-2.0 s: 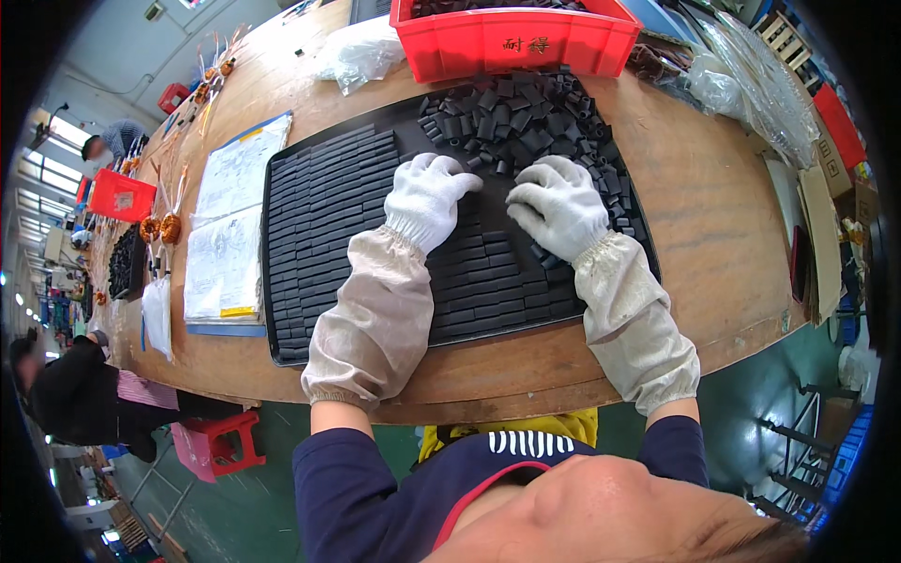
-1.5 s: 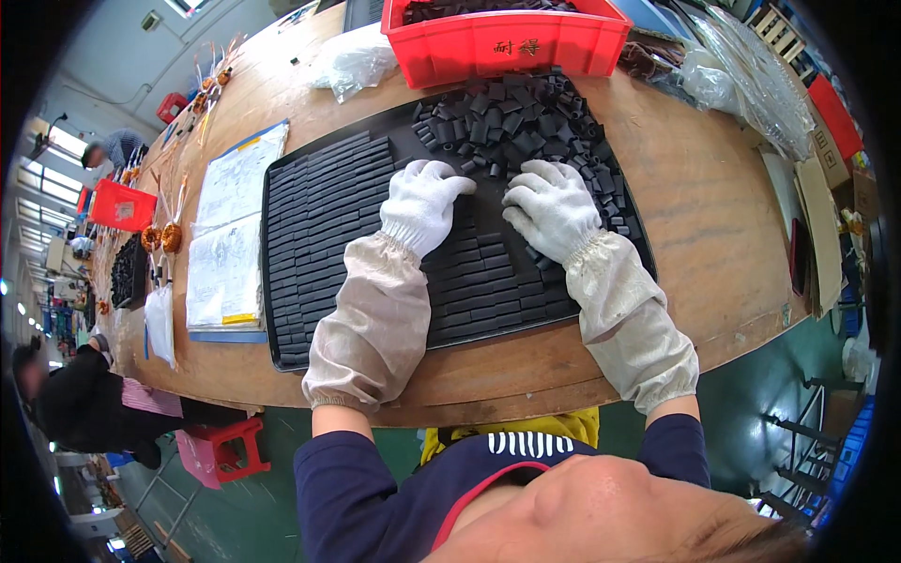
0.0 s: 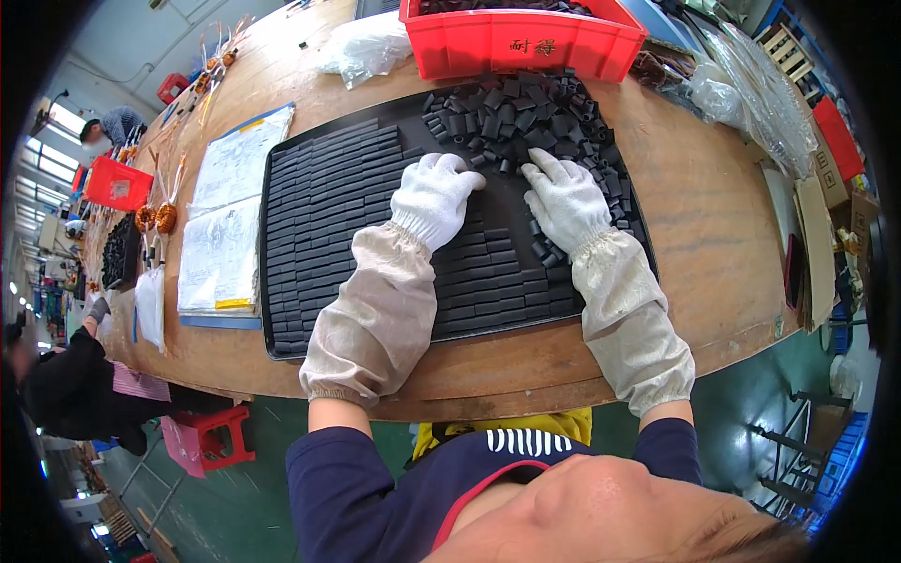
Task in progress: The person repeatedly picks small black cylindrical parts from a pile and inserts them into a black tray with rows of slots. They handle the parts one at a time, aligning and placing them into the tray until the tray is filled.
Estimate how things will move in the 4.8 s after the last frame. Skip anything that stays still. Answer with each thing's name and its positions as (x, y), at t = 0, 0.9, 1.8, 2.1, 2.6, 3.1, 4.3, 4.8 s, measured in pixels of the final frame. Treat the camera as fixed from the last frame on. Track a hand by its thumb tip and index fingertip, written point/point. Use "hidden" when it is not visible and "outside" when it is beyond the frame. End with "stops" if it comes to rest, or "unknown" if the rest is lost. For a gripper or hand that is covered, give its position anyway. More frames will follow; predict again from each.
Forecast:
left hand: (458, 191)/(476, 182) (487, 195)/(502, 164) (506, 198)/(508, 198) (503, 195)/(504, 187) (505, 197)/(507, 190) (506, 206)/(506, 191) (481, 223)/(507, 220) (478, 221)/(505, 220)
right hand: (533, 196)/(531, 167) (526, 191)/(509, 180) (526, 196)/(518, 183) (527, 187)/(521, 168) (524, 188)/(522, 172) (536, 180)/(529, 169) (535, 203)/(542, 186) (537, 201)/(545, 187)

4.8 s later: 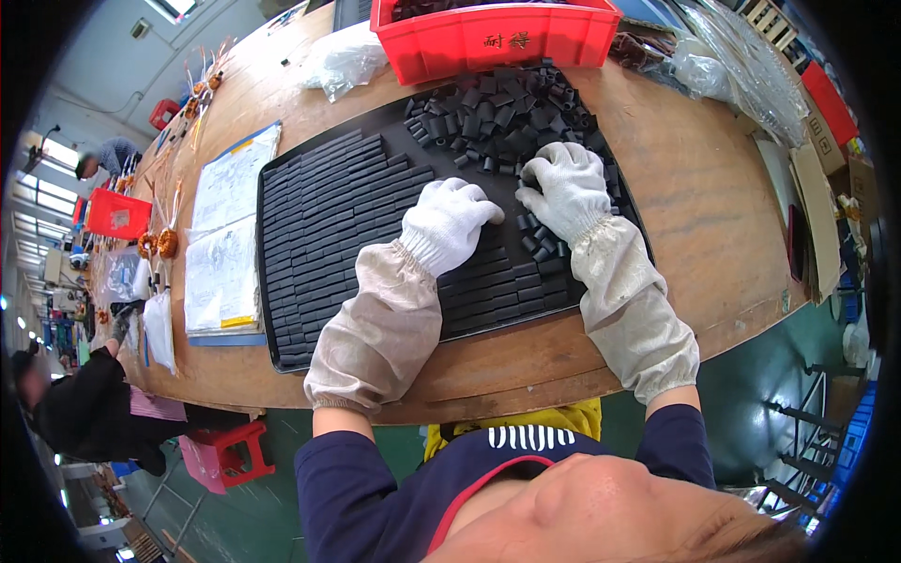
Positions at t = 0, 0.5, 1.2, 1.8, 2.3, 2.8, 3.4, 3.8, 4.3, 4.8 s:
small black cylindrical part: hidden (528, 176) (514, 176) (489, 175) hidden hidden hidden hidden hidden hidden
small black cylindrical part: hidden hidden hidden hidden hidden (507, 169) (496, 181) (495, 187) hidden hidden
left hand: (468, 221)/(495, 218) (470, 197)/(490, 182) (439, 133)/(420, 117) (471, 170)/(484, 157) (495, 195)/(497, 186) (491, 196)/(493, 181) (492, 193)/(492, 185) (493, 197)/(491, 185) (471, 207)/(482, 193) (465, 206)/(485, 194)
right hand: (526, 195)/(532, 181) (518, 182)/(527, 167) (512, 184)/(513, 165) (504, 185)/(502, 171) (510, 183)/(506, 171) (510, 180)/(509, 163) (505, 183)/(498, 166) (507, 193)/(506, 177) (533, 162)/(528, 149) (538, 179)/(535, 167)

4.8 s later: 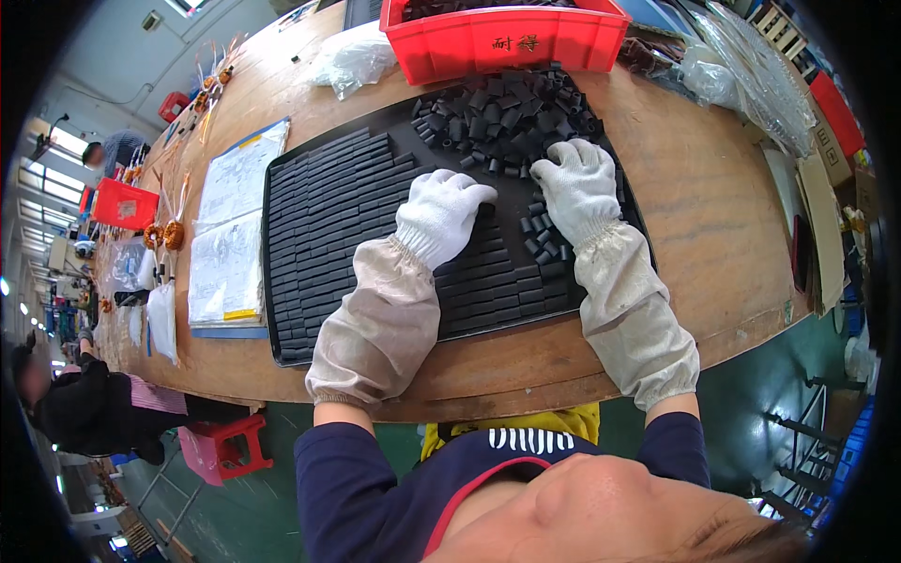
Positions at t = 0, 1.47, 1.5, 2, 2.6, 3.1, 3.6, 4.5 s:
left hand: (469, 207)/(489, 195) (475, 215)/(498, 207) (474, 215)/(498, 207) (474, 214)/(499, 207) (450, 168)/(439, 144) (444, 156)/(437, 131) (448, 149)/(451, 132) (501, 203)/(503, 184)
right hand: (542, 182)/(540, 170) (540, 191)/(540, 175) (541, 192)/(541, 175) (537, 192)/(541, 178) (522, 180)/(524, 167) (528, 181)/(513, 168) (525, 184)/(514, 168) (522, 194)/(504, 177)

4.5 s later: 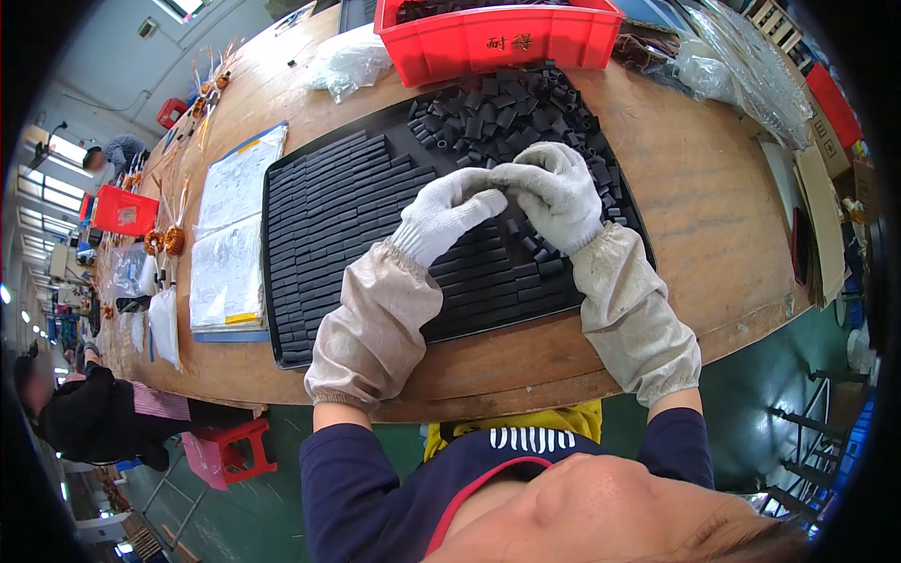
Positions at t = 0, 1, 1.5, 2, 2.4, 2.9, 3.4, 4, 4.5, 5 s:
left hand: (499, 202)/(501, 183) (494, 198)/(496, 178) (476, 208)/(477, 191) (466, 187)/(467, 168) (470, 191)/(469, 174) (474, 193)/(476, 176) (480, 190)/(480, 160) (477, 177)/(496, 174) (486, 188)/(493, 180) (487, 191)/(495, 180)
right hand: (520, 193)/(501, 175) (512, 186)/(506, 176) (523, 181)/(521, 170) (513, 232)/(518, 209) (523, 178)/(527, 161) (545, 168)/(536, 155) (536, 172)/(522, 152) (523, 180)/(506, 168) (511, 184)/(509, 166) (504, 192)/(502, 179)

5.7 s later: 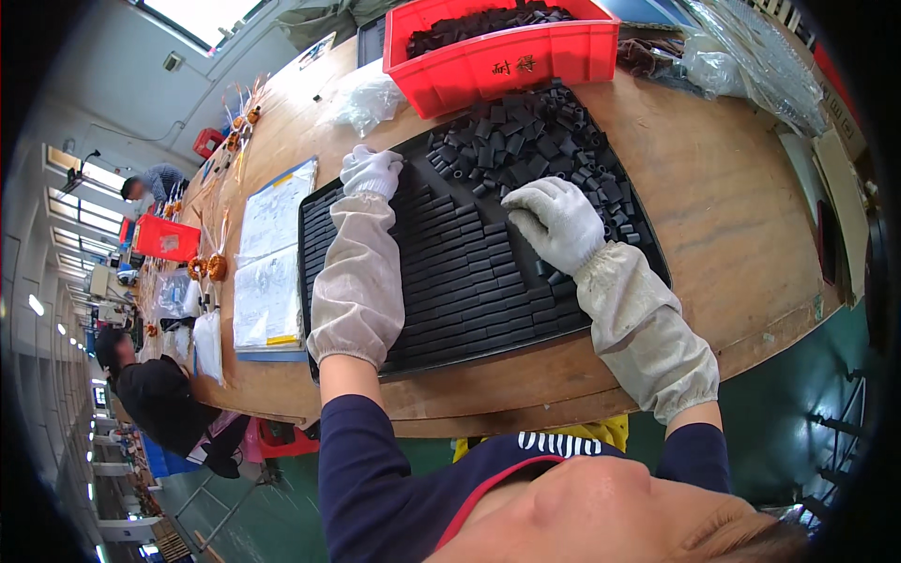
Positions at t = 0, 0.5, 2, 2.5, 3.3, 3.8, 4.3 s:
small black cylindrical part: hidden hidden hidden hidden (525, 240) (512, 228) (513, 229)
left hand: (397, 169)/(396, 159) (411, 174)/(405, 149) (426, 203)/(438, 180) (470, 207)/(478, 182) (518, 250)/(531, 243) (505, 240)/(513, 231) (507, 242)/(514, 229)
right hand: (514, 215)/(512, 202) (513, 219)/(510, 208) (523, 233)/(521, 222) (558, 156)/(550, 128) (538, 242)/(525, 228) (556, 227)/(547, 205) (557, 238)/(552, 220)

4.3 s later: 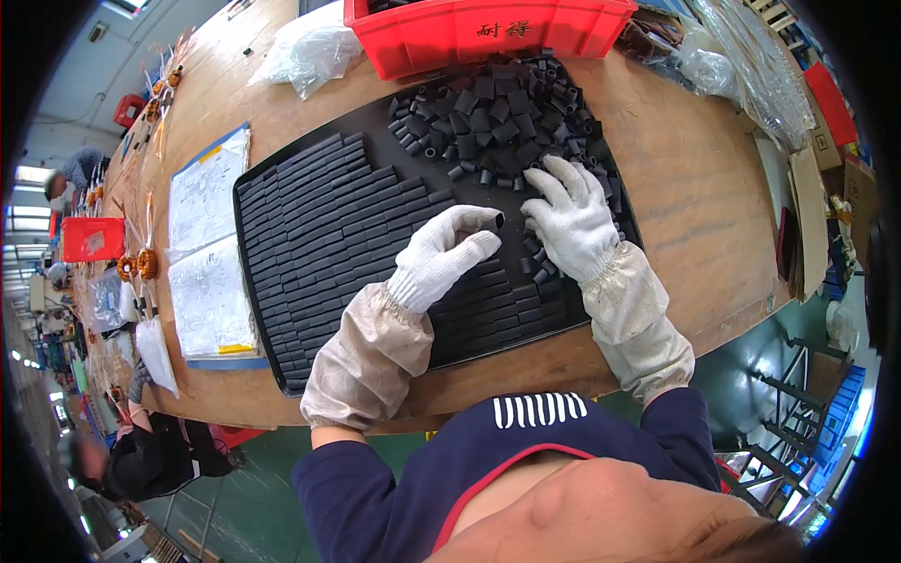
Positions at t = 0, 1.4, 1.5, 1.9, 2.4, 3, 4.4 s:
small black cylindrical part: hidden (497, 228) (498, 225) (515, 253) hidden hidden hidden
small black cylindrical part: hidden hidden hidden hidden hidden (640, 192) (590, 259)
left hand: (492, 237)/(494, 218) (493, 240)/(494, 228) (490, 238)/(492, 226) (508, 266)/(515, 241) (511, 290)/(527, 267) (514, 265)/(535, 236) (583, 271)/(582, 239)
right hand: (535, 225)/(533, 207) (521, 240)/(518, 224) (529, 246)/(527, 227) (534, 263)/(529, 238) (543, 214)/(549, 192) (646, 182)/(638, 171) (598, 262)/(597, 249)

